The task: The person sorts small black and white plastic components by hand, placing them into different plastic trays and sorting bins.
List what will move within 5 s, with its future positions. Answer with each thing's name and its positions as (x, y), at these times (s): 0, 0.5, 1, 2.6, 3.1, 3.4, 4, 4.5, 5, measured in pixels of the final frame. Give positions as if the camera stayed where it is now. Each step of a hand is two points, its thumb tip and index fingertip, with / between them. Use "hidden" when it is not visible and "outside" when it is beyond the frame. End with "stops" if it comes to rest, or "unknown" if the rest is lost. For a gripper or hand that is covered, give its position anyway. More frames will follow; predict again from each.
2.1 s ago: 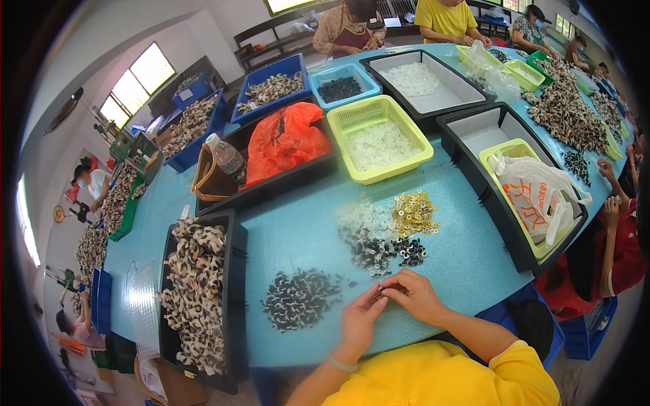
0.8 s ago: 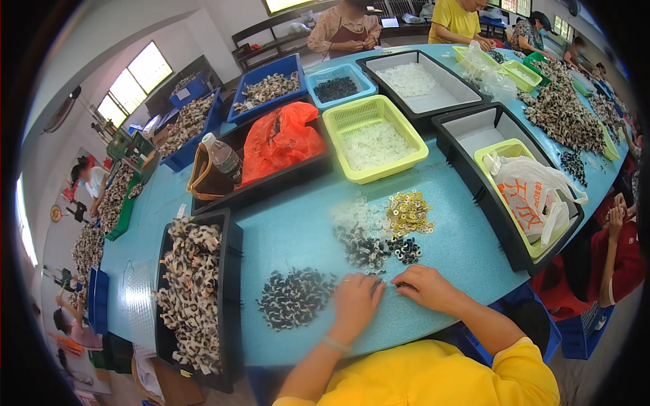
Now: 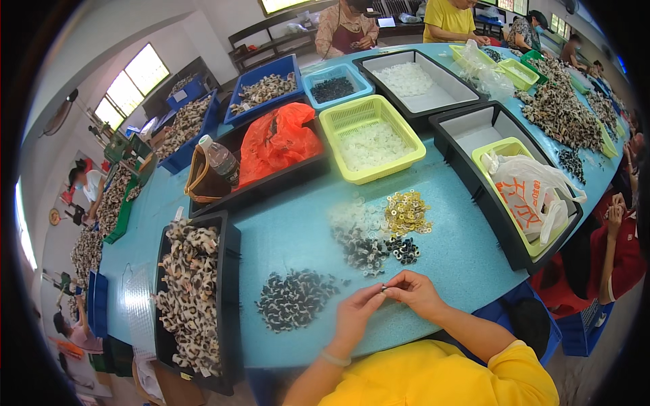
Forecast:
small black plastic component: (384, 288) (356, 295) hidden hidden hidden hidden hidden hidden hidden
small black plastic component: hidden hidden (402, 276) (367, 297) hidden hidden hidden hidden hidden
small black plastic component: hidden hidden hidden hidden hidden (405, 260) (382, 286) (372, 298) hidden
left hand: (380, 296)/(379, 283) (355, 300)/(353, 293) (358, 284)/(359, 279) (365, 304)/(363, 293) (343, 296)/(343, 288) (365, 279)/(363, 273) (375, 291)/(375, 285) (375, 308)/(369, 294) (343, 296)/(343, 290)
right hand: (386, 290)/(386, 287) (401, 272)/(405, 266) (405, 280)/(407, 275) (375, 301)/(368, 292) (409, 269)/(406, 262) (410, 269)/(408, 265) (385, 289)/(381, 282) (377, 299)/(375, 293) (414, 274)/(406, 265)

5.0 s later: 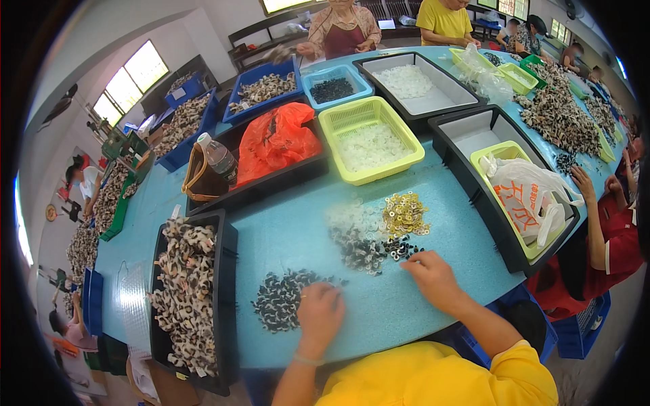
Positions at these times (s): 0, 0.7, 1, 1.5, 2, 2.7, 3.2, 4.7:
small black plastic component: hidden (397, 285) (381, 288) (380, 294) hidden hidden hidden hidden
small black plastic component: hidden hidden hidden hidden (421, 250) (409, 279) (383, 287) hidden
left hand: (341, 297)/(340, 291) (376, 284)/(374, 276) (375, 287)/(375, 279) (378, 300)/(377, 290) (345, 289)/(345, 286) (381, 290)/(379, 285) (381, 295)/(380, 284) (385, 273)/(383, 265)
right hand: (412, 276)/(404, 267) (403, 288)/(400, 282) (387, 291)/(381, 283) (383, 296)/(382, 289) (418, 257)/(422, 253) (411, 281)/(409, 276) (387, 291)/(383, 284) (401, 270)/(401, 264)

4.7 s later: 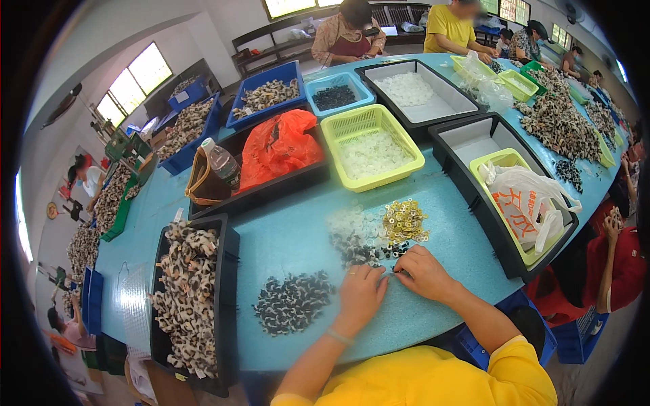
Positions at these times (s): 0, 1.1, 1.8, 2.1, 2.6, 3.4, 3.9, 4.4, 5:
small black plastic component: (395, 271) (379, 284) (366, 300) hidden hidden hidden hidden hidden hidden
small black plastic component: hidden hidden hidden hidden (396, 282) (376, 291) (369, 299) hidden hidden
left hand: (384, 278)/(382, 270) (373, 290)/(370, 278) (362, 307)/(361, 295) (335, 297)/(331, 292) (365, 278)/(364, 273) (376, 299)/(373, 285) (362, 301)/(359, 292) (334, 296)/(333, 291) (336, 297)/(336, 290)
right hand: (400, 276)/(400, 270) (382, 287)/(377, 280) (373, 306)/(369, 301) (404, 273)/(403, 268) (398, 285)/(396, 281) (380, 293)/(377, 288) (381, 306)/(374, 296) (421, 274)/(416, 269) (392, 306)/(391, 298)

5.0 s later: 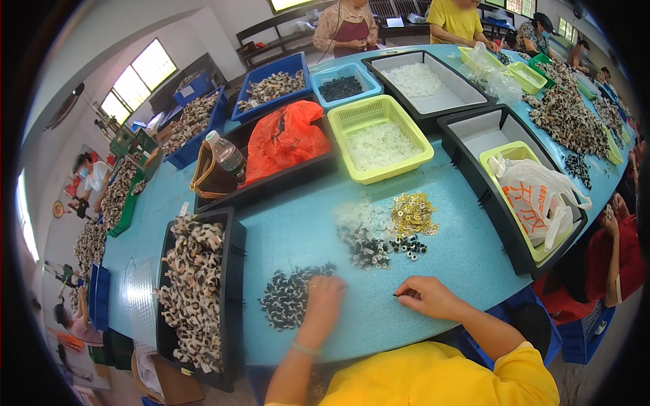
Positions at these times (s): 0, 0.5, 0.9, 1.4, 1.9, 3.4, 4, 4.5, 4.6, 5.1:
small black plastic component: (396, 295) (404, 277) (405, 276) (390, 277) (379, 280) (386, 288) (383, 294) hidden hidden hidden
small black plastic component: hidden hidden hidden hidden hidden hidden hidden (412, 257) (413, 260) (403, 277)
left hand: (343, 291)/(342, 284) (338, 287)/(339, 281) (355, 261)/(352, 258) (374, 283)/(374, 275) (377, 289)/(371, 270) (376, 287)/(380, 283) (380, 299)/(379, 289) (345, 295)/(345, 289) (350, 291)/(349, 285) (379, 268)/(378, 262)
right hand: (400, 301)/(399, 293) (408, 280)/(407, 273) (409, 279)/(407, 274) (392, 278)/(390, 273) (383, 285)/(381, 279) (390, 293)/(387, 287) (387, 297)/(384, 292) (414, 262)/(418, 257) (414, 263)/(418, 259) (406, 277)/(402, 276)

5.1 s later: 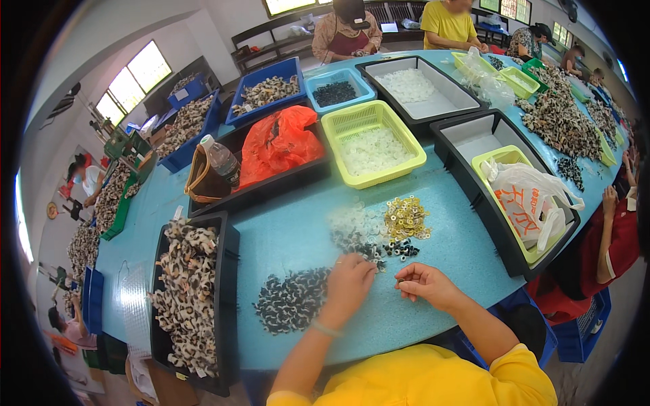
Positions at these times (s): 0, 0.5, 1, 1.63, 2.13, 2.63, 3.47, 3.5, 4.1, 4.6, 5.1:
small black plastic component: (397, 280) (395, 276) (386, 276) (386, 274) (379, 284) (378, 291) hidden hidden hidden hidden hidden
small black plastic component: hidden hidden hidden hidden hidden hidden (397, 273) (396, 277) (374, 298) (376, 293) hidden
left hand: (373, 271)/(372, 266) (374, 278)/(375, 271) (363, 279)/(361, 274) (370, 282)/(372, 275) (372, 289)/(373, 281) (378, 299)/(373, 285) (356, 282)/(354, 277) (357, 281)/(356, 276) (365, 304)/(368, 296) (373, 302)/(372, 291) (345, 296)/(346, 290)
right hand: (400, 281)/(396, 279) (400, 277)/(395, 273) (390, 280)/(387, 277) (390, 277)/(387, 273) (383, 284)/(379, 279) (382, 293)/(380, 286) (400, 270)/(401, 269) (398, 272)/(399, 271) (381, 298)/(374, 294) (380, 296)/(379, 292) (408, 266)/(414, 259)

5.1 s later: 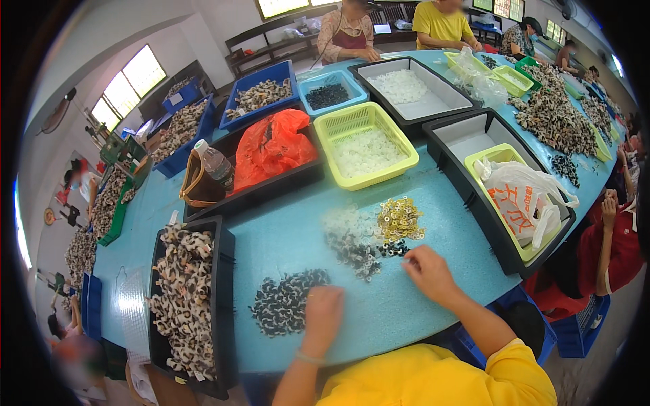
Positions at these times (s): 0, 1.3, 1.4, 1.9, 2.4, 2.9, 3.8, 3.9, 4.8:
small black plastic component: (405, 261) (379, 287) (379, 290) hidden hidden hidden hidden hidden hidden
small black plastic component: hidden hidden hidden hidden (407, 258) (387, 283) (380, 278) (379, 279) (378, 286)
left hand: (341, 297)/(341, 292) (374, 293)/(374, 286) (374, 294)/(373, 287) (348, 290)/(347, 285) (360, 278)/(357, 273) (357, 280)/(355, 275) (361, 275)/(357, 271) (362, 275)/(359, 271) (378, 293)/(376, 284)
right hand: (404, 267)/(409, 259) (383, 290)/(380, 285) (383, 291)/(382, 285) (391, 277)/(398, 271) (408, 263)/(411, 259) (389, 286)/(387, 281) (382, 282)/(380, 276) (382, 282)/(380, 277) (381, 287)/(379, 281)

